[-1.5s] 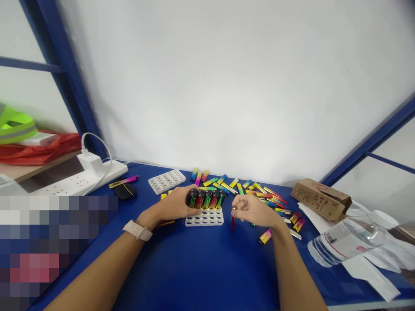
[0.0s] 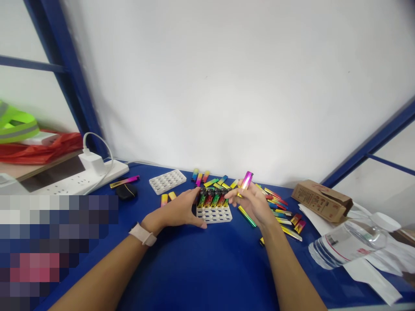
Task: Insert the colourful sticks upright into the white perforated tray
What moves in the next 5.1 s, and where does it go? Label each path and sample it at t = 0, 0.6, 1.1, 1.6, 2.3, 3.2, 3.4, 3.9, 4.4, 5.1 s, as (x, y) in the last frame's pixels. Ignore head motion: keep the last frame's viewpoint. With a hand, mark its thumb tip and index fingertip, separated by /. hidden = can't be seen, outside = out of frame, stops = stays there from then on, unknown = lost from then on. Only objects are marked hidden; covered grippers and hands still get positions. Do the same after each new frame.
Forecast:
pink and gold lighter: (245, 183) (237, 193) (235, 195) (228, 195) (205, 205) (202, 206) (201, 206) hidden hidden hidden
pink and gold lighter: (172, 197) (172, 197) (172, 197) (172, 197) (172, 197) (184, 206) (187, 201) (201, 188) (229, 187) (232, 199)
left hand: (207, 228)/(205, 191) (205, 229)/(204, 191) (203, 229)/(203, 192) (203, 228)/(204, 192) (181, 189)/(185, 185) (188, 192)/(191, 193) (190, 187)/(190, 189) (199, 179)/(197, 184) (204, 184)/(200, 188) (201, 188)/(199, 191)
right hand: (237, 189)/(240, 188) (240, 182)/(236, 202) (236, 185)/(233, 202) (221, 193)/(224, 199) (205, 208)/(204, 200) (206, 210)/(203, 203) (207, 207)/(202, 195) (205, 207)/(205, 193) (228, 188)/(222, 190) (234, 186)/(226, 193)

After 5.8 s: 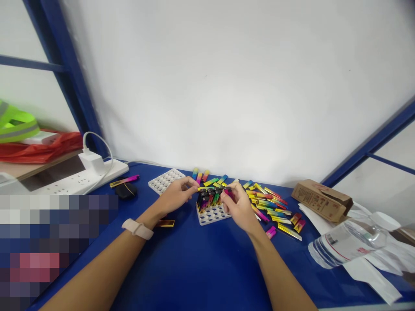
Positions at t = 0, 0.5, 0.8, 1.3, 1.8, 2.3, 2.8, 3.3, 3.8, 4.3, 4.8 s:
pink and gold lighter: (230, 194) (207, 203) (205, 204) hidden hidden hidden hidden hidden hidden hidden hidden
pink and gold lighter: (165, 224) (165, 224) (165, 224) (165, 224) (172, 233) (174, 237) (202, 218) (232, 189) (229, 196) (232, 197) (222, 199)
left hand: (200, 186)/(198, 190) (199, 186)/(197, 189) (196, 183)/(194, 186) (191, 180)/(191, 181) (190, 179)/(189, 180) (192, 181)/(191, 182) (194, 192)/(197, 188) (213, 210)/(213, 193) (209, 207)/(206, 197) (208, 211)/(206, 195) (207, 214)/(205, 194)
right hand: (222, 194)/(226, 194) (212, 206)/(209, 199) (215, 205)/(213, 197) (194, 221)/(189, 220) (171, 249)/(185, 240) (173, 253)/(180, 236) (195, 222)/(197, 224) (225, 187)/(225, 183) (232, 184)/(225, 201) (233, 185)/(228, 200) unknown

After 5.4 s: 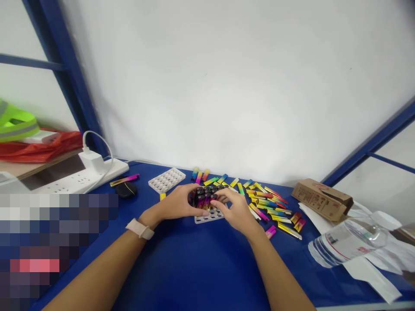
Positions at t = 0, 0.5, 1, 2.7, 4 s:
pink and gold lighter: (163, 198) (163, 198) (178, 209) hidden (231, 192)
left hand: (206, 214)/(205, 191) (184, 173)/(188, 188) (172, 163)/(180, 178) (210, 213)/(213, 189) (206, 206)/(204, 193)
right hand: (214, 201)/(214, 197) (220, 197)/(219, 195) (187, 233)/(175, 218) unknown

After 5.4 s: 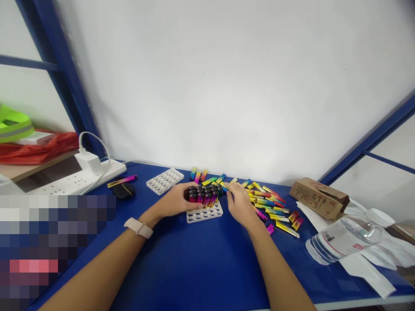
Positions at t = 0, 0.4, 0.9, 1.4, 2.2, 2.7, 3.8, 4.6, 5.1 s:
blue-green and gold lighter: (225, 191) (225, 199) (235, 190) (236, 191) (237, 193) hidden (223, 194) (219, 195) hidden
right hand: (229, 191)/(222, 185) (222, 202)/(223, 199) (228, 188)/(229, 187) unknown

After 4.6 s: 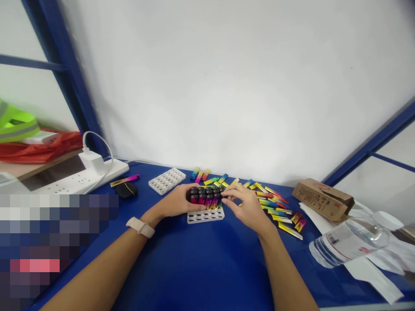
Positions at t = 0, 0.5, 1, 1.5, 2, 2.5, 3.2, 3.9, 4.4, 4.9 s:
blue-green and gold lighter: hidden hidden (228, 198) (236, 186) (234, 187) (238, 189) (241, 190) (239, 193) (233, 190) (222, 194)
left hand: (206, 208)/(206, 195) (206, 208)/(206, 194) (206, 208)/(206, 194) (203, 199)/(197, 193) (206, 203)/(202, 192) (209, 206)/(205, 192) (209, 207)/(206, 190) (209, 207)/(206, 191) (208, 199)/(206, 194) (208, 199)/(207, 194)
right hand: (227, 197)/(222, 196) (230, 198)/(222, 191) (227, 201)/(226, 196) (234, 188)/(234, 184) (233, 183)/(232, 185) (238, 179)/(231, 183) (242, 179)/(238, 195) (239, 182)/(236, 195) (226, 189)/(226, 190) (218, 195)/(219, 191)

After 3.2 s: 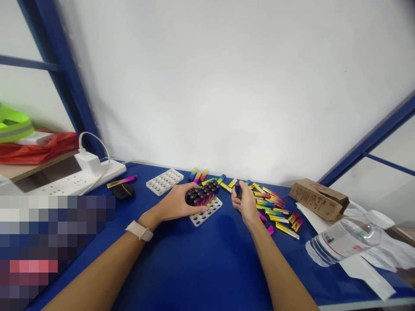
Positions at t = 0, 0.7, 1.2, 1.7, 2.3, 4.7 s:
blue-green and gold lighter: (239, 191) (237, 193) (231, 191) (221, 195) hidden hidden
right hand: (240, 180)/(236, 196) (237, 182)/(234, 196) (224, 189)/(224, 191) (216, 196)/(217, 192) (229, 197)/(229, 195) unknown

